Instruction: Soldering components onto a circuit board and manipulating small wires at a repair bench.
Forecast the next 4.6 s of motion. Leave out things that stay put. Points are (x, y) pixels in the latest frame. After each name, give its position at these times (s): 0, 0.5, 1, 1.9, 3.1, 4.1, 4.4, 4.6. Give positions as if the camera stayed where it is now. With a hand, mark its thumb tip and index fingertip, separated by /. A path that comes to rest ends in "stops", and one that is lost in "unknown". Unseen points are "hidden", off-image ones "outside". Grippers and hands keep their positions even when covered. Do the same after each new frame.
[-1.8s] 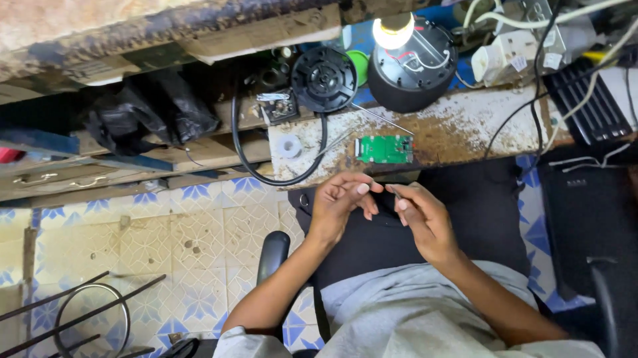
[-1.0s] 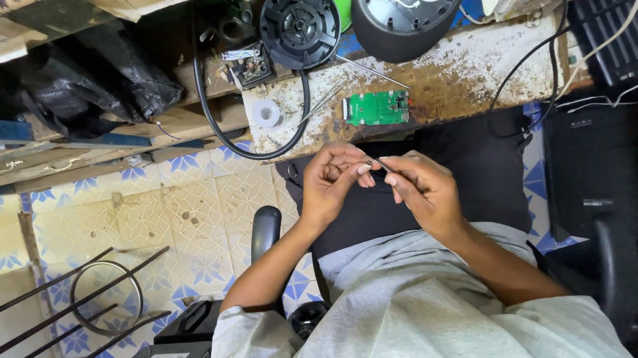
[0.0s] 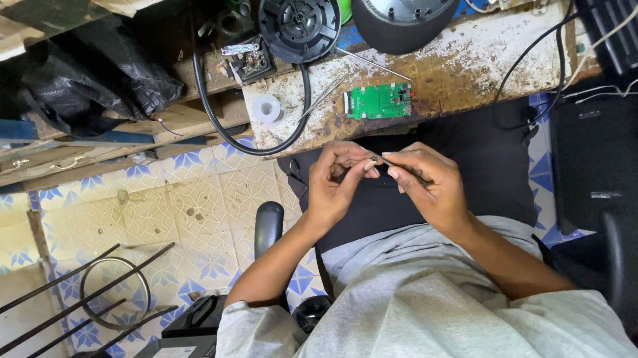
left hand: (371, 162)/(365, 151) (371, 162)/(365, 154) (372, 163)/(367, 155) (375, 162)/(370, 154) (372, 161)/(370, 138) (376, 161)/(379, 151) stops

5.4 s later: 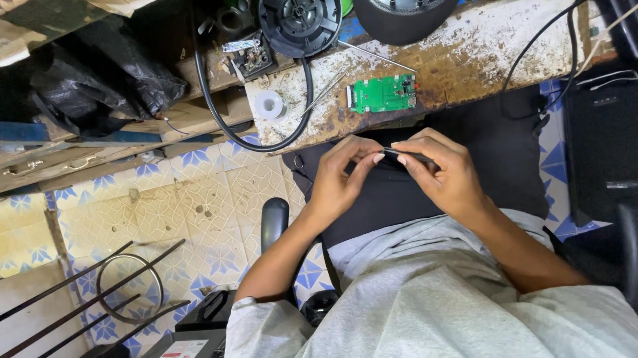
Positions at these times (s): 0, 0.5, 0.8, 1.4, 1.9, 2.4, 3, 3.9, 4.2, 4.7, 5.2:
metal tweezers: (411, 156) (410, 158) (409, 156) (410, 158) (412, 158) (408, 151) (410, 151) (412, 143) (430, 132) (411, 144) (411, 146)
left hand: (381, 154)/(381, 148) (380, 155)/(383, 149) (380, 155)/(382, 150) (381, 159)/(383, 154) (384, 157)/(387, 149) (378, 156)/(383, 150) (377, 160)/(378, 157) (374, 156)/(375, 156) (374, 156)/(375, 155) (380, 160)/(377, 167) (384, 161)/(379, 168)
right hand: (402, 156)/(392, 149) (401, 155)/(391, 152) (402, 154)/(393, 150) (401, 155)/(394, 152) (403, 154)/(394, 151) (400, 150)/(391, 148) (401, 152)/(394, 151) (403, 146)/(394, 140) (421, 132)/(412, 123) (403, 143)/(397, 137) (400, 144)/(393, 140)

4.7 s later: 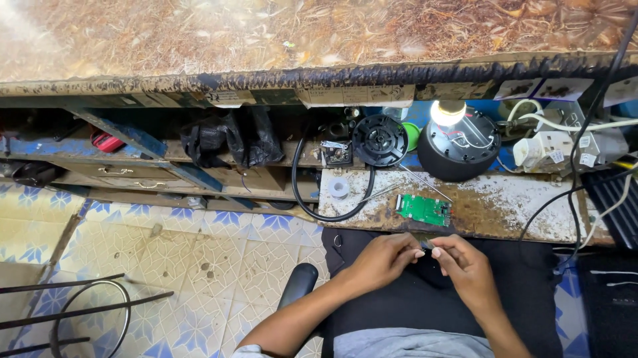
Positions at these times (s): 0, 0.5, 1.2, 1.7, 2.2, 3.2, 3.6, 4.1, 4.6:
metal tweezers: (443, 255) (442, 256) (447, 261) (459, 255) (446, 258) (450, 265) (421, 276) (421, 265) (426, 265)
left hand: (421, 250)/(416, 257) (422, 254)/(416, 260) (400, 223)/(402, 232) (395, 221)/(394, 229) (395, 221)/(399, 230) (371, 207)/(375, 215) (368, 204)/(371, 214) (374, 209)/(376, 218) (408, 235)/(405, 245)
right hand: (436, 251)/(431, 246) (434, 252)/(428, 247) (449, 240)/(437, 236) (464, 235)/(453, 230) (448, 238)/(436, 233) (453, 239)/(449, 240) (417, 251)/(408, 252) (415, 236)/(406, 240) (417, 235)/(410, 231)

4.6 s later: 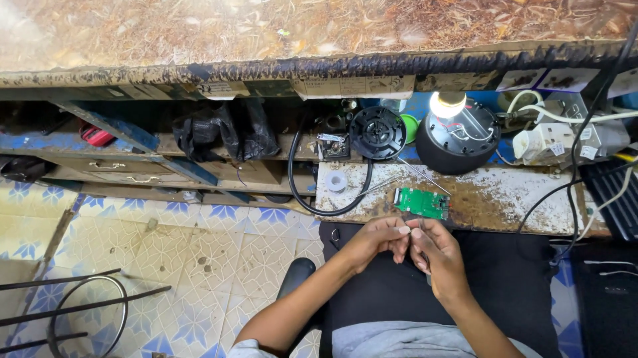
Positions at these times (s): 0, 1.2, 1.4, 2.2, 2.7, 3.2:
metal tweezers: (425, 261) hidden hidden (422, 239) (436, 238) (436, 237)
left hand: (407, 230)/(404, 241) (415, 234)/(417, 234) stops
right hand: (416, 231)/(409, 226) (422, 236)/(420, 233) (422, 237)/(419, 232) (426, 236)/(419, 226) (429, 234)/(424, 226) (430, 235)/(426, 227)

